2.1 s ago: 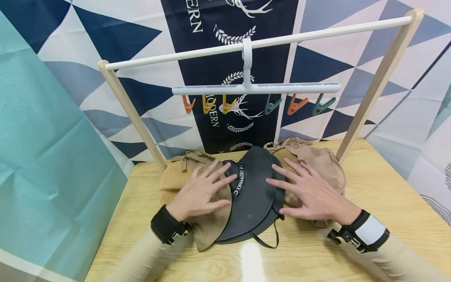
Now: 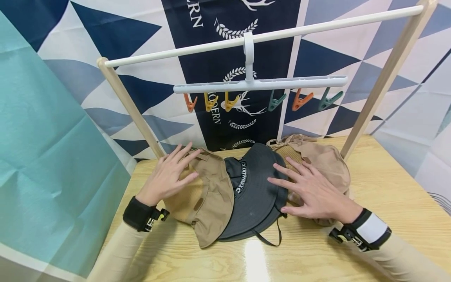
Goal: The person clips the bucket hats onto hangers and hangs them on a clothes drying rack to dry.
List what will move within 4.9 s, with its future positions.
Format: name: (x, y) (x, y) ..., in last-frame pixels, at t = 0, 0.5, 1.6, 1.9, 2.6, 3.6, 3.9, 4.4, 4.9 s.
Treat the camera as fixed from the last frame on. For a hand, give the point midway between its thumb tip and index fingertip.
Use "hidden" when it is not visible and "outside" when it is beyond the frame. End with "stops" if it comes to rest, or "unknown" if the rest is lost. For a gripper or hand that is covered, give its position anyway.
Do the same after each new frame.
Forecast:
left hand: (206, 163) (197, 167) (183, 172) (177, 176) (172, 180) (163, 177) (159, 176) (153, 176) (152, 178)

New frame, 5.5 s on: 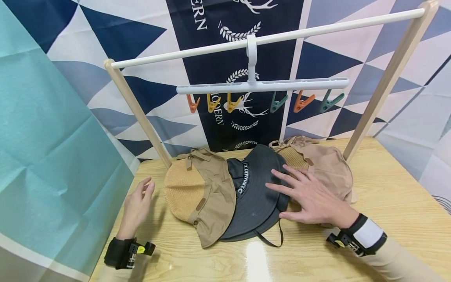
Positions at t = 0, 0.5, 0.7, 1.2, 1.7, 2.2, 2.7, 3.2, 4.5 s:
left hand: (158, 180) (159, 182) (160, 182) (162, 184) (165, 185) (165, 185) (167, 183) (170, 181) (182, 185)

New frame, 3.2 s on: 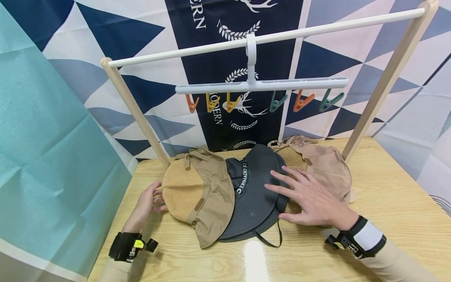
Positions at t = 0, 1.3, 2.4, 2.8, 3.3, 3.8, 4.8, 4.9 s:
left hand: (169, 181) (181, 185) (185, 189) stops

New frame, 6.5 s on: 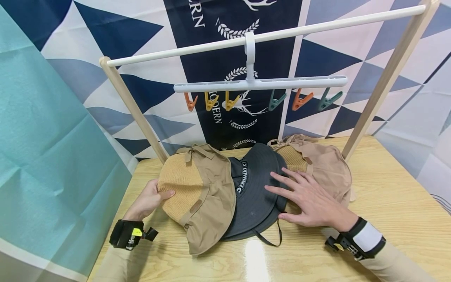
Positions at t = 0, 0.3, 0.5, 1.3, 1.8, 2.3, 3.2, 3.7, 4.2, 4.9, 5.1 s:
tan bucket hat with woven straw crown: (202, 193) (203, 192) (203, 192) (204, 189) (207, 191) (214, 193) (222, 195) (230, 196) (238, 199) (241, 199) (242, 200)
left hand: (184, 187) (184, 185) (184, 185) (184, 181) (186, 181) (193, 182) (202, 182) (210, 182) (218, 184) (221, 185) (222, 185)
right hand: (279, 202) (280, 202) (280, 202) (279, 202) (280, 200) (280, 198) (281, 195) (281, 194) (281, 190) (290, 172) (295, 164)

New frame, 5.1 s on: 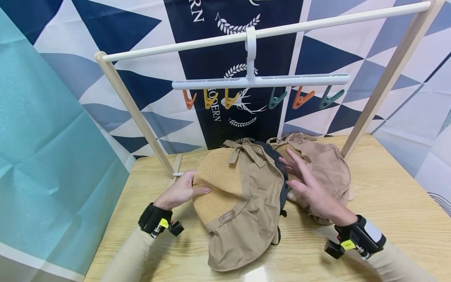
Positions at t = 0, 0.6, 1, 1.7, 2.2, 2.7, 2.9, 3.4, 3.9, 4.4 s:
tan bucket hat with woven straw crown: (241, 199) (244, 200) (245, 200) (252, 202) (257, 207) (260, 209) (261, 210) stops
left hand: (221, 184) (222, 185) (222, 186) (228, 188) (233, 190) (236, 192) (237, 192) stops

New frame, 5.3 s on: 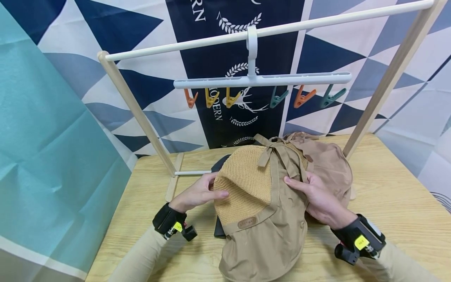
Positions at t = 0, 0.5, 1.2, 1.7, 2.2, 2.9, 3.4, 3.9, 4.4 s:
tan bucket hat with woven straw crown: (267, 204) (268, 198) (271, 187) (272, 183) (271, 182) (270, 182) (270, 181) (267, 182) (265, 182)
right hand: (290, 176) (295, 173) (302, 164) (306, 160) unknown

